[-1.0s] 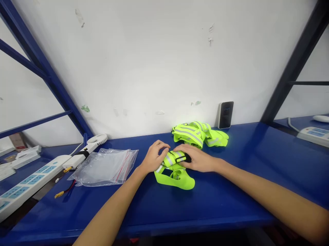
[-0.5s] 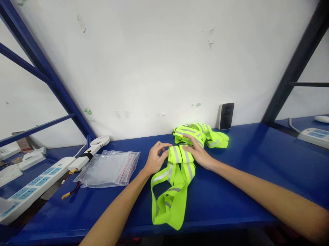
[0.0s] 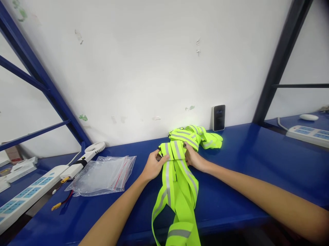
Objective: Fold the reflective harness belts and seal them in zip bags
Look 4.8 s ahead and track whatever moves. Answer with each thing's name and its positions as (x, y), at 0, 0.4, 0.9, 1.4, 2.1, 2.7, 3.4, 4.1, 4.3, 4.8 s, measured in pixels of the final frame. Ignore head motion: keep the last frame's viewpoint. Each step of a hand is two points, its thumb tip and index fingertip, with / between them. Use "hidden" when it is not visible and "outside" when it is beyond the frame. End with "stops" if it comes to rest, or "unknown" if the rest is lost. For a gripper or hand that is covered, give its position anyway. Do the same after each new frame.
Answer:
neon yellow reflective harness belt: (176, 179) (170, 183) (181, 186) (179, 189) (182, 189) (183, 189) (181, 189) stops
left hand: (169, 156)/(170, 151) (163, 152)/(162, 149) (164, 152)/(162, 152) (168, 158)/(170, 153) (168, 157)/(169, 148) (174, 155)/(176, 155) (171, 152)/(171, 153) (169, 151)/(165, 144) (169, 151)/(162, 144) (171, 156)/(166, 145)

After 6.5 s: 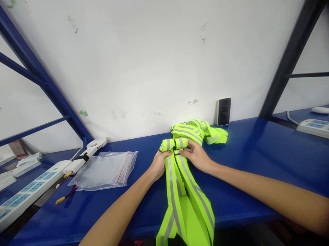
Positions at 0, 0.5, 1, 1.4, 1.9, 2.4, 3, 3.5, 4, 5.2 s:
neon yellow reflective harness belt: (182, 183) (181, 185) (182, 180) (181, 179) (180, 177) (181, 178) (182, 178) (178, 173) (176, 171) (171, 168)
left hand: (173, 153)/(171, 146) (174, 153)/(172, 148) (176, 151)/(176, 144) (176, 156)/(174, 146) (177, 154)/(172, 144) (172, 158)/(170, 144) (175, 153)/(171, 143) (171, 154)/(163, 136) (174, 153)/(167, 141) (171, 154)/(170, 143)
right hand: (179, 152)/(175, 139) (181, 146)/(175, 145) (180, 146)/(177, 139) (179, 149)/(177, 140) (178, 150)/(180, 138) (181, 151)/(182, 142) (180, 151)/(179, 136) (184, 141)/(175, 141) (177, 149)/(173, 144) (184, 138)/(173, 145)

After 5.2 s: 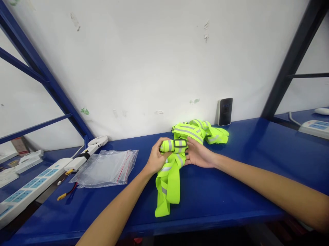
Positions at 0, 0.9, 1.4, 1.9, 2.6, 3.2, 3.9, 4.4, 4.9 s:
neon yellow reflective harness belt: (171, 167) (172, 156) (175, 153) (175, 152) stops
left hand: (172, 153)/(171, 142) (173, 150)/(167, 135) (176, 149)/(173, 140) (176, 152)/(177, 146) (175, 151)/(175, 148) (175, 153)/(175, 148) (171, 146)/(175, 142) (173, 152)/(171, 142) (173, 153)/(172, 141)
right hand: (185, 138)/(173, 144) (182, 149)/(182, 130) (185, 143)/(184, 130) (183, 146)/(184, 131) (182, 148)/(184, 131) (182, 152)/(178, 136) (185, 153)/(175, 144) (180, 147)/(177, 133) (180, 152)/(175, 139)

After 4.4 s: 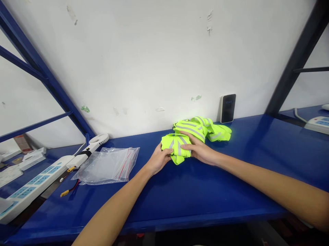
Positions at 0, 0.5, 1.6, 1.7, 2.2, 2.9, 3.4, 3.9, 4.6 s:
clear plastic zip bag: hidden hidden hidden hidden hidden hidden (125, 134) (150, 145) (149, 143)
left hand: (174, 149)/(172, 140) (174, 151)/(173, 138) (171, 141)/(175, 141) (173, 143)/(174, 140) (174, 146)/(171, 140) (158, 141)/(156, 137) (134, 139)/(131, 147) (163, 146)/(163, 151) (174, 148)/(171, 150)
right hand: (181, 144)/(178, 131) (181, 150)/(176, 137) (180, 153)/(172, 145) (180, 154)/(173, 145) (179, 150)/(178, 131) (180, 147)/(177, 131) (179, 149)/(175, 137) (183, 143)/(181, 133) (183, 142)/(183, 134)

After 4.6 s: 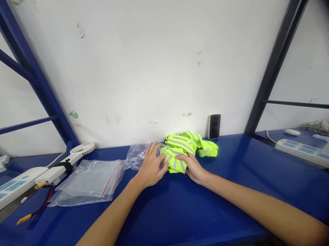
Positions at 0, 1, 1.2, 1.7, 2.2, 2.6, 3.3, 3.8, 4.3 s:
neon yellow reflective harness belt: (174, 160) (174, 158) (174, 159) (174, 159) (171, 162) (171, 161) (173, 165) (168, 163) (157, 166)
clear plastic zip bag: (141, 156) (142, 148) (142, 148) (144, 153) (142, 153) (143, 154) (153, 165) (156, 163) (161, 168)
left hand: (166, 163)/(163, 165) (163, 164)/(167, 146) (159, 162)/(166, 143) (169, 167)/(170, 147) (167, 168)/(171, 149) (171, 169)/(173, 150) (177, 176)/(178, 153) (177, 174)/(171, 149) (187, 181)/(188, 164)
right hand: (175, 157)/(175, 149) (176, 156)/(174, 145) (175, 157)/(175, 144) (176, 155)/(175, 147) (173, 160)/(172, 151) (173, 160)/(171, 152) (173, 158)/(172, 152) (172, 161)/(169, 158) (172, 168)/(167, 158)

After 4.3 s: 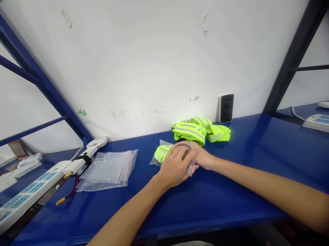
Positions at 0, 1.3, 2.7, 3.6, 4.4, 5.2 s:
neon yellow reflective harness belt: (166, 154) (185, 172) (191, 179) stops
clear plastic zip bag: (170, 155) (185, 170) (190, 178) (192, 181) stops
left hand: (196, 166)/(197, 151) (163, 136)/(174, 147) (179, 150)/(178, 151) (176, 154)/(176, 152) (179, 150)/(179, 155) (180, 150)/(180, 155)
right hand: (180, 155)/(174, 146) (184, 139)/(184, 146) (185, 153)/(183, 155) (183, 150)/(185, 151) (181, 151)/(186, 151) (180, 151)/(182, 154)

